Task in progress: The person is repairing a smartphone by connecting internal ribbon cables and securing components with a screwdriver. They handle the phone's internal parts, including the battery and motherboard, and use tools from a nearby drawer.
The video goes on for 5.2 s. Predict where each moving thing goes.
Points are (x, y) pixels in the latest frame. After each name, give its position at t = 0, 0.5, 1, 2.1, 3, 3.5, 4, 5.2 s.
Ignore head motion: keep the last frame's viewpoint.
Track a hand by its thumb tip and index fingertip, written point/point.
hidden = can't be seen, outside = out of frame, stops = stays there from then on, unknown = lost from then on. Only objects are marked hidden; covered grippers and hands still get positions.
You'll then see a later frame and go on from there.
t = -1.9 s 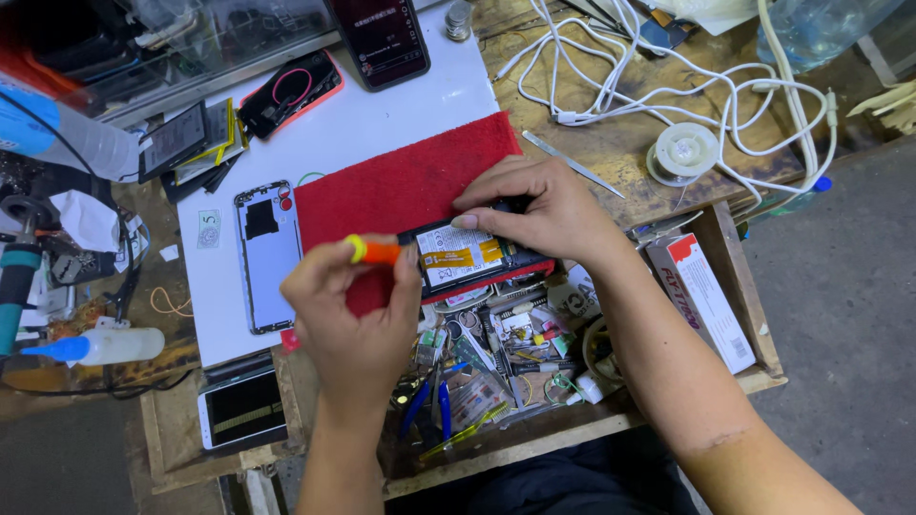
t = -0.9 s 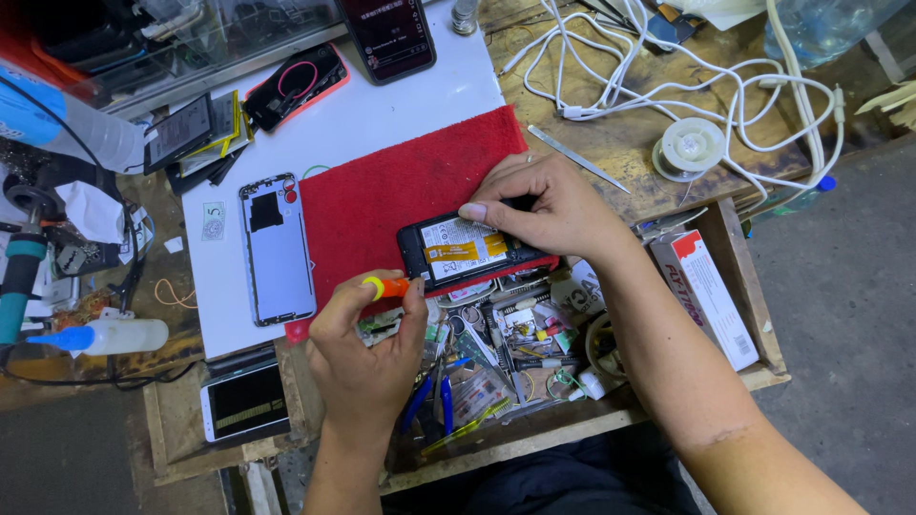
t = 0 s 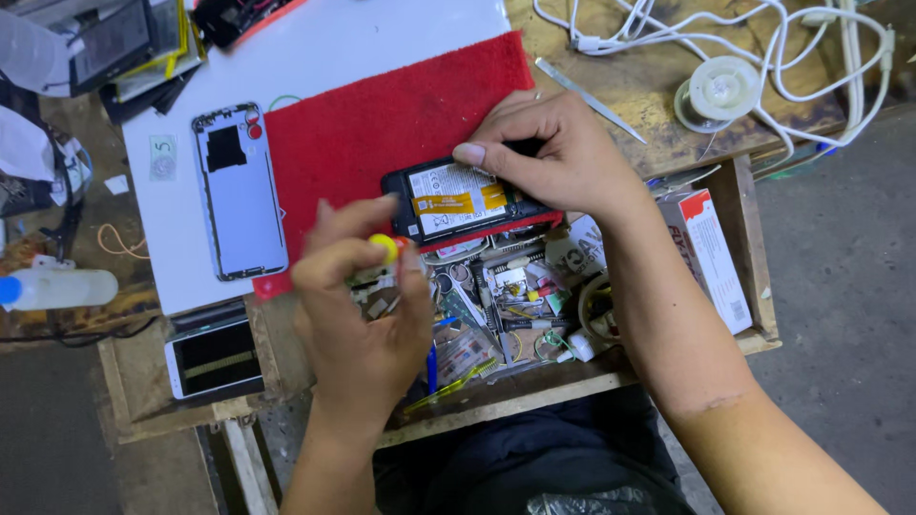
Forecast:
orange screwdriver with yellow cap: (392, 249) (424, 285) (401, 267) (399, 262) (284, 61) outside outside outside
left hand: (426, 256)/(364, 253) (448, 277)/(409, 276) (425, 271)/(381, 267) (424, 253)/(382, 258) (321, 34)/(275, 7) outside outside outside

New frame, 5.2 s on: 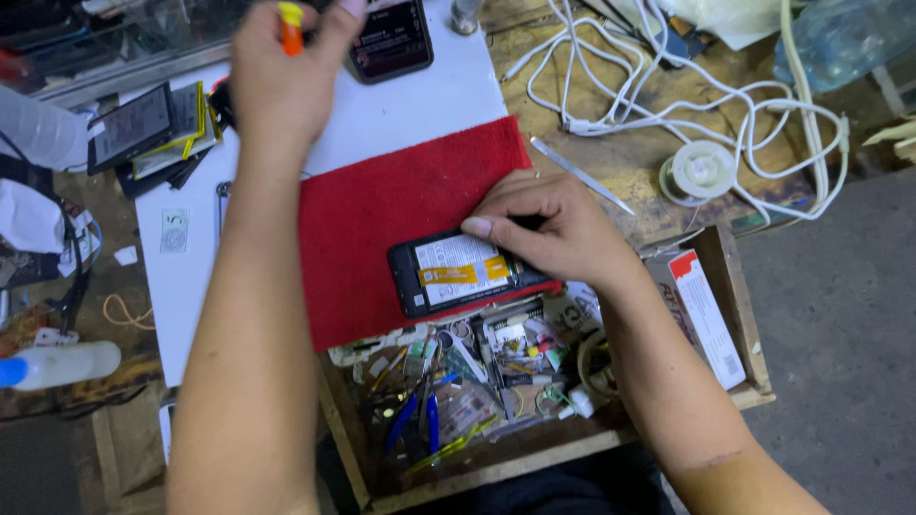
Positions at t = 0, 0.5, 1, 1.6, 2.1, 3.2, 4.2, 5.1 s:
orange screwdriver with yellow cap: (292, 33) (321, 402) (383, 424) (387, 445) (400, 440) (371, 440) (361, 466) (377, 483)
left hand: outside/(310, 20) (282, 390)/(319, 374) (407, 429)/(354, 420) (412, 441)/(363, 450) (420, 443)/(382, 449) (379, 443)/(350, 433) (388, 463)/(325, 483) (408, 474)/(334, 506)
right hand: (475, 230)/(470, 228) (474, 227)/(472, 225) (476, 224)/(472, 221) (463, 233)/(465, 234) (449, 232)/(456, 235) (492, 313)/(486, 286) (466, 422)/(460, 413) (465, 424)/(461, 414)

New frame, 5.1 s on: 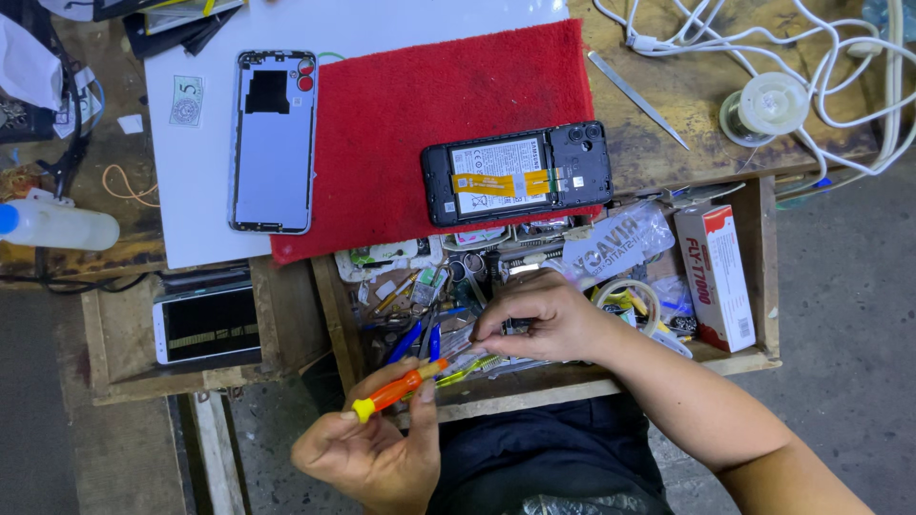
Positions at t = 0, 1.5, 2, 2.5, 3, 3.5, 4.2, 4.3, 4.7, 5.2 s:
orange screwdriver with yellow cap: (396, 389) (369, 360) (371, 358) (373, 358) (372, 363) (370, 366) (371, 370) (370, 371) (382, 372) (425, 378)
small clear plastic case: (458, 343) (458, 343) (458, 343) (467, 357) (464, 361) (464, 354) stops
left hand: (427, 385)/(353, 405) (389, 367)/(336, 372) (391, 364)/(338, 368) (394, 364)/(340, 367) (391, 362)/(339, 365) (390, 371)/(340, 378) (393, 374)/(342, 378) (392, 375)/(342, 379) (404, 376)/(355, 380) (439, 385)/(406, 373)
right hand: (486, 346)/(483, 336) (484, 314)/(472, 307) (481, 323)/(472, 313) (486, 358)/(478, 352) (489, 349)/(478, 346) (494, 355)/(482, 349) (487, 327)/(476, 319) (485, 321)/(478, 314) (484, 328)/(476, 321) (479, 336)/(489, 332)

